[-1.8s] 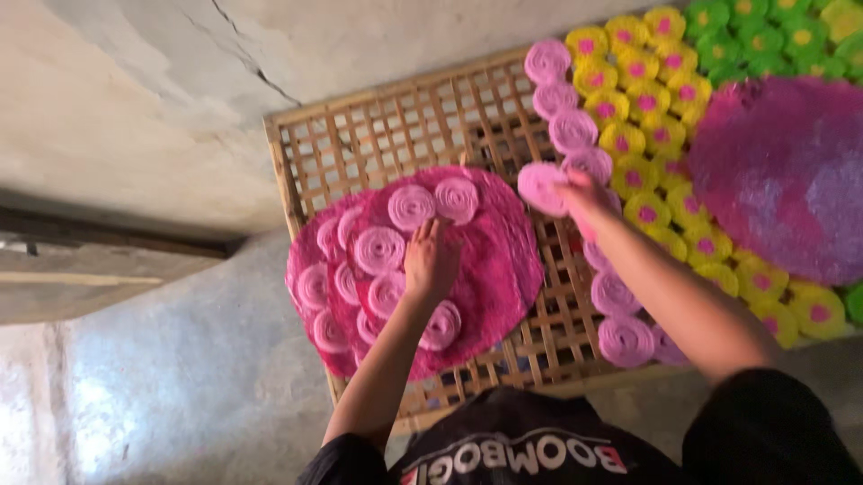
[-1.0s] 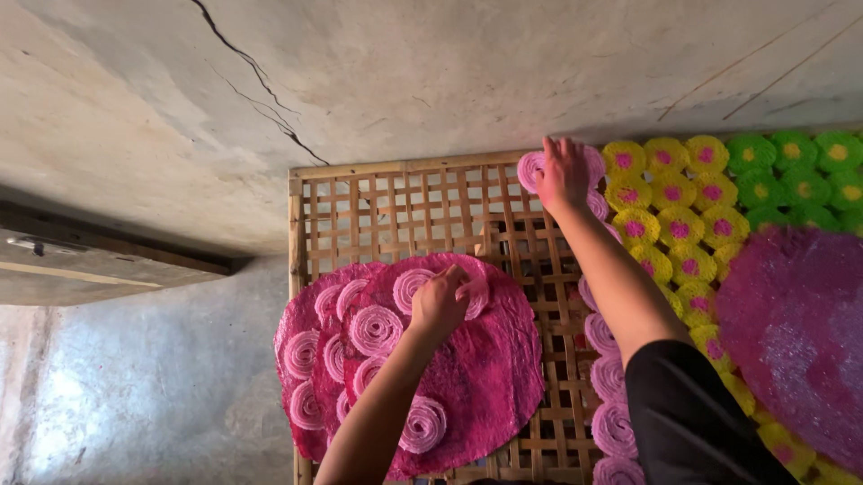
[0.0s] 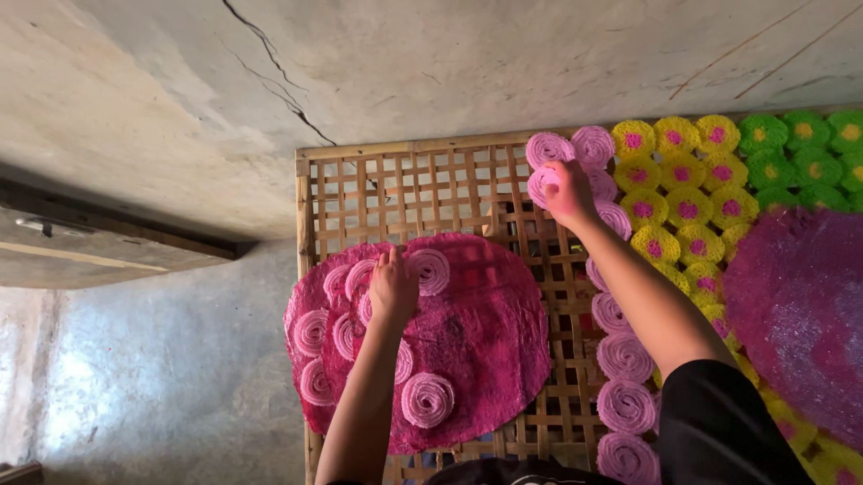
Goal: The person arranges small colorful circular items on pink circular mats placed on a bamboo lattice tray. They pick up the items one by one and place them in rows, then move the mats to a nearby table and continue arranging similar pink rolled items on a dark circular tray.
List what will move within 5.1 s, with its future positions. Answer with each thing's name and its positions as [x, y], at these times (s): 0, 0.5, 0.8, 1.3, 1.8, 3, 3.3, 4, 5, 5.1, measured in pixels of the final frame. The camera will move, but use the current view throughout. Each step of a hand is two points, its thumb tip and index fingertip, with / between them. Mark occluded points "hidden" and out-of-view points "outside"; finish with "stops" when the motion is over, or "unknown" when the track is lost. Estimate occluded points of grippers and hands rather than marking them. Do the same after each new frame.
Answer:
pink spiral cracker: [427, 272] [432, 273] [508, 268] [543, 232] [582, 220] stops
pink spiral cracker: [374, 309] [374, 309] [374, 309] [390, 293] [414, 299] [598, 257] stops
pink spiral cracker: [394, 361] [394, 361] [394, 361] [394, 361] [394, 361] [448, 340] [525, 332] [573, 282] [575, 294] [578, 299]
left hand: [414, 264]/[402, 247] [433, 263]/[426, 255] [472, 288]/[466, 270] [375, 293]/[364, 284] [428, 299]/[423, 295] [466, 343]/[462, 327] [504, 373]/[499, 357] [459, 372]/[453, 355] [561, 297]/[558, 275] [564, 302]/[565, 291]
right hand: [551, 184]/[549, 164] [549, 196]/[551, 181] [531, 242]/[515, 246] [556, 220]/[558, 199] [504, 267]/[499, 272] [505, 328]/[486, 334] [546, 307]/[532, 307] [575, 270]/[577, 261] [582, 296]/[584, 279] [586, 301]/[588, 283]

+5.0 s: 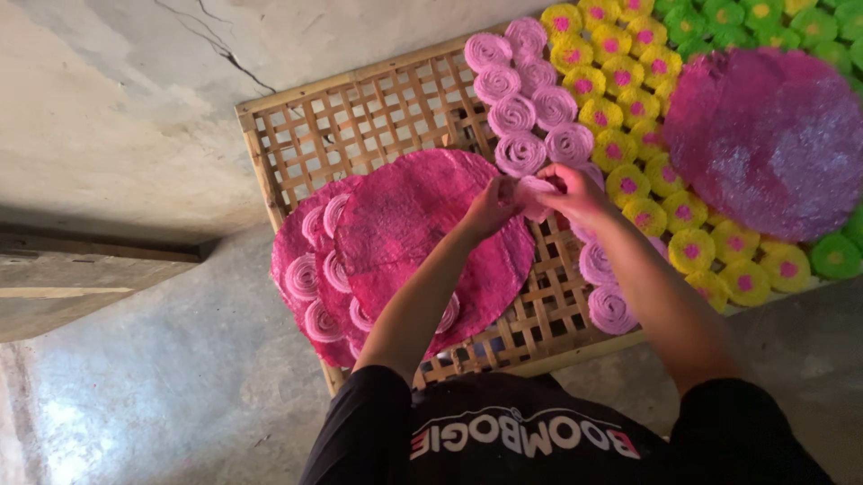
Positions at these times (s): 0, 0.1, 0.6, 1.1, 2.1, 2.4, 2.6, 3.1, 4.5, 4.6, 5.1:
pink spiral cracker: [534, 198] [538, 202] [537, 201] [507, 212] [488, 225] [488, 227] [490, 227] [485, 228] [493, 229] stops
left hand: [519, 204]/[512, 183] [523, 209]/[523, 198] [514, 207]/[524, 191] [497, 209]/[501, 194] [477, 221]/[471, 207] [477, 225]/[470, 212] [478, 230]/[472, 213] [475, 233]/[468, 215] [482, 230]/[479, 223] stops
right hand: [539, 198]/[538, 181] [543, 202]/[542, 184] [544, 200]/[541, 183] [522, 216]/[518, 196] [498, 227]/[494, 216] [499, 231]/[491, 223] [506, 228]/[505, 220] [488, 240]/[485, 229] [503, 226]/[504, 219] [502, 225]/[502, 219] [505, 234]/[501, 226]

